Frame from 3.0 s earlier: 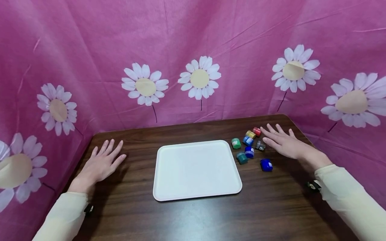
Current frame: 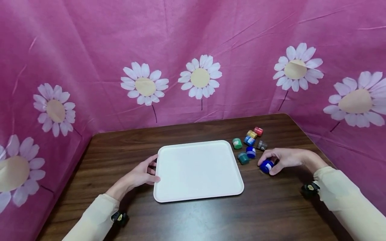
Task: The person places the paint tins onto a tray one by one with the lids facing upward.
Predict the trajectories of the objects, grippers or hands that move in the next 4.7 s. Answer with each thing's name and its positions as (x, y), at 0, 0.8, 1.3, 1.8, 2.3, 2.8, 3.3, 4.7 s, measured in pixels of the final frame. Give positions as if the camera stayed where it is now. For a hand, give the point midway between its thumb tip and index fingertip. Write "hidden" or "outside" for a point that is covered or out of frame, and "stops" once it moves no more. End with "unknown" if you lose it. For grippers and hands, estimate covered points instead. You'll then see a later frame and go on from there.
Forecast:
dark blue paint tin: (267, 167) (266, 165) (263, 161) (241, 154) (223, 151) (205, 150) (188, 148) (166, 152)
right hand: (270, 170) (269, 168) (266, 164) (244, 157) (224, 155) (207, 154) (190, 153) (167, 157)

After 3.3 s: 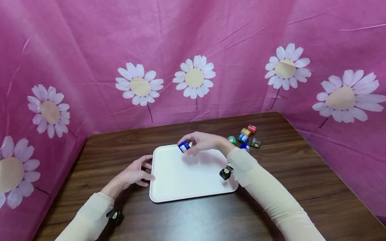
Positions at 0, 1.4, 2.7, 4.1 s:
dark blue paint tin: (184, 147) (162, 151) stops
right hand: (185, 151) (163, 156) (163, 157) (162, 153)

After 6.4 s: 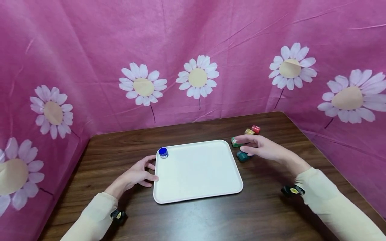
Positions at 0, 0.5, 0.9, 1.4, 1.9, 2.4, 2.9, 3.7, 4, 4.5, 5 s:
dark green paint tin: (242, 156) (242, 156) (239, 158) (238, 158) (238, 158) (238, 157) (239, 158) (237, 157) (232, 153) (224, 146) (218, 147)
right hand: (242, 145) (249, 153) (243, 159) (238, 163) (238, 164) (238, 163) (237, 164) (237, 162) (232, 156) (224, 150) (218, 152)

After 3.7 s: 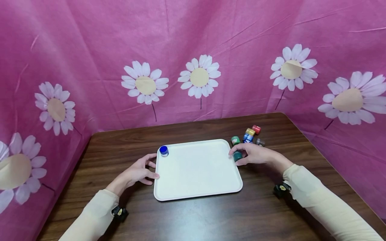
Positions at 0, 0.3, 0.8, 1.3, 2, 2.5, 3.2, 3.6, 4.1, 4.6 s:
dark green paint tin: (238, 156) (232, 152) (225, 146) (219, 146) (207, 145) (199, 145) (193, 142) (190, 142) (186, 145) (184, 146)
right hand: (237, 161) (232, 156) (224, 149) (218, 151) (207, 150) (198, 149) (191, 147) (188, 146) (186, 150) (184, 150)

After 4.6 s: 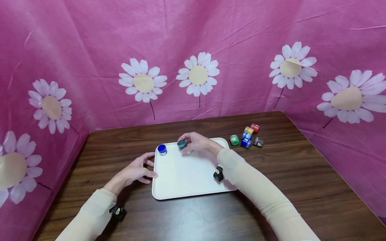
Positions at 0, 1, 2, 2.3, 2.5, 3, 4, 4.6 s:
right hand: (182, 149) (185, 154) (187, 154) (187, 154) (187, 154) (186, 154) (201, 143) (225, 134)

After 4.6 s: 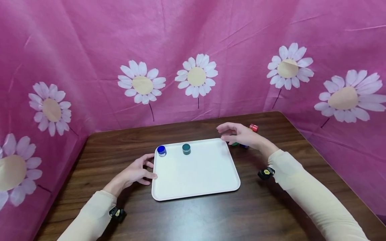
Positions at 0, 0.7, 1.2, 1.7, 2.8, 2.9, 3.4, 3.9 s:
right hand: (223, 135) (233, 137) (230, 144) (228, 148) (227, 145) (227, 146) (229, 146) (230, 143)

